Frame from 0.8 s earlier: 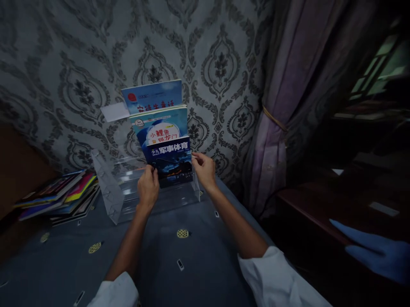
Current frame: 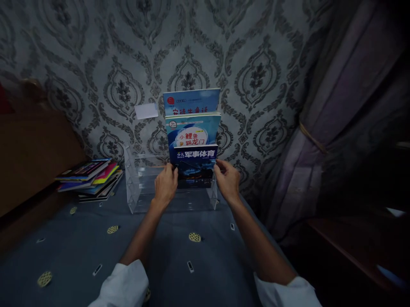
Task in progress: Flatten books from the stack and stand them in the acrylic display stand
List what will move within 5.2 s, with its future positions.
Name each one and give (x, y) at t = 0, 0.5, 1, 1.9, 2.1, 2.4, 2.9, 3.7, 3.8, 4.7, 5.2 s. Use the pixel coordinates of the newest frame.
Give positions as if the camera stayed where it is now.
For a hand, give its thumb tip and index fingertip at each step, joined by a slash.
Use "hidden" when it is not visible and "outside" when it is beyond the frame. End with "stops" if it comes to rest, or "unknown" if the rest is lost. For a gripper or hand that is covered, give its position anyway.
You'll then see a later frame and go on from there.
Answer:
left hand: (175, 169)/(174, 171) (179, 174)/(176, 171) (148, 184)/(147, 182) (93, 175)/(88, 173) (93, 174)/(87, 175) (92, 174)/(89, 176) (84, 176)/(85, 174) (90, 174)/(98, 172) (89, 175)/(97, 171) (91, 173)/(88, 170) (94, 180)/(89, 173)
right hand: (215, 165)/(212, 160) (216, 166)/(213, 160) (213, 175)/(214, 167) (186, 226)/(184, 228) (186, 227)/(183, 228) (186, 227)/(184, 229) (186, 229)/(184, 230) (185, 228)/(184, 228) (184, 228)/(184, 229) (186, 229)/(185, 231) (187, 229)/(184, 232)

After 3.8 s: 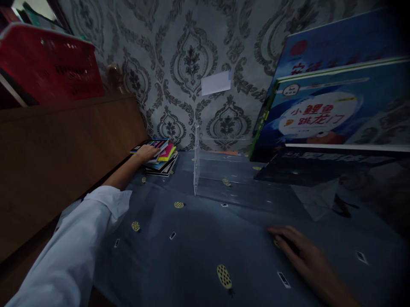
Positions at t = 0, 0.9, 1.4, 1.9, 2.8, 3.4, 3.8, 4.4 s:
black book with pink trim: (151, 148) (151, 148) (151, 151) (153, 152) (173, 204) (175, 202) (172, 205) (169, 216)
left hand: (155, 153)/(161, 151) (157, 152)/(153, 149) (160, 159)/(155, 152) (161, 156)/(159, 153) (170, 224)/(175, 209) (178, 189)/(178, 182) (175, 191)/(176, 185) (172, 197)/(174, 190)
right hand: (273, 235)/(266, 234) (276, 238)/(269, 238) (278, 239)/(268, 238) (277, 240)/(271, 242) (273, 244)/(268, 242) (272, 244)/(267, 242) (275, 243)/(267, 243) (279, 242)/(266, 239)

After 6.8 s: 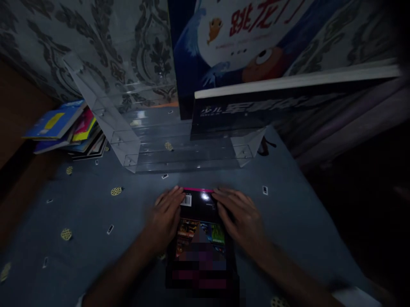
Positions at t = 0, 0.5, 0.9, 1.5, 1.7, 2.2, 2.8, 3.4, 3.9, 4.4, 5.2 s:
black book with pink trim: (200, 239) (203, 236) (200, 231) (196, 229) stops
left hand: (177, 208)/(189, 193) (177, 207)/(187, 196) (177, 207)/(189, 197) (175, 205)/(190, 193) (175, 205)/(190, 193) (181, 205)/(190, 193) (181, 204)/(190, 193) (180, 204)/(190, 194) (180, 205)/(189, 194) (179, 202)/(189, 193) (197, 207)/(206, 194)
right hand: (220, 202)/(207, 195) (224, 196)/(219, 195) (221, 197)/(214, 195) (220, 193)/(212, 185) (221, 192)/(214, 182) (221, 194)/(213, 184) (222, 193)/(214, 184) (225, 191)/(215, 182) stops

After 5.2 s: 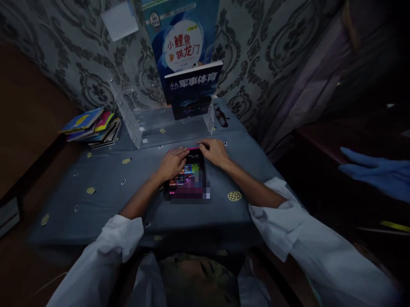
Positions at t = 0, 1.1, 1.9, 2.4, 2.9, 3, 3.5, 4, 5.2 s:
left hand: (184, 159)/(190, 152) (195, 157)/(204, 151) (185, 158)/(191, 153) (178, 157)/(181, 154) (194, 157)/(201, 150) (195, 157)/(201, 150) (195, 158)/(202, 154) (207, 208)/(211, 176) (194, 154)/(200, 147)
right hand: (200, 145)/(195, 143) (203, 144)/(197, 141) (202, 147)/(195, 145) (203, 146)/(196, 145) (203, 148)/(195, 146) (204, 149)/(196, 146) (206, 154)/(196, 150) (206, 154)/(197, 150) (206, 151)/(197, 148)

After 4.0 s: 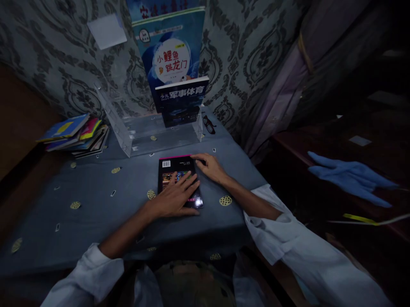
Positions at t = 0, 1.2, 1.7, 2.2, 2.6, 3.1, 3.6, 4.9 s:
left hand: (201, 216)/(203, 183) (186, 161)/(192, 154) (187, 170)/(194, 163) (191, 184)/(198, 177) (198, 202)/(202, 186) (198, 202)/(201, 190) (192, 205)/(201, 196) (163, 214)/(171, 204)
right hand: (197, 162)/(189, 157) (197, 158)/(189, 155) (196, 158)/(189, 155) (197, 158)/(189, 155) (197, 160)/(189, 158) (204, 186)/(195, 182) (203, 196)/(193, 186) (190, 219)/(177, 204)

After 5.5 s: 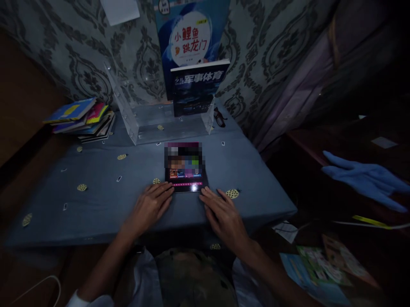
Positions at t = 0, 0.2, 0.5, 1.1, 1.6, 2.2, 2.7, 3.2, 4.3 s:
left hand: (170, 197)/(176, 189) (170, 187)/(177, 180) (168, 166)/(173, 161) (167, 153)/(172, 149) stops
right hand: (208, 205)/(196, 196) (208, 204)/(197, 197) (209, 204)/(197, 197) (209, 204)/(198, 198) (209, 189)/(201, 182) (199, 154)/(192, 149) (199, 151)/(191, 146) (198, 151)/(192, 144) (199, 161)/(193, 154)

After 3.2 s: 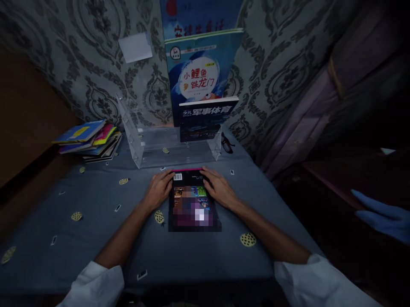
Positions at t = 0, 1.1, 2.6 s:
left hand: (170, 181)/(176, 174) (172, 181)/(176, 174) (205, 210)/(214, 199)
right hand: (204, 180)/(197, 171) (206, 192)/(198, 182) (210, 235)/(204, 212)

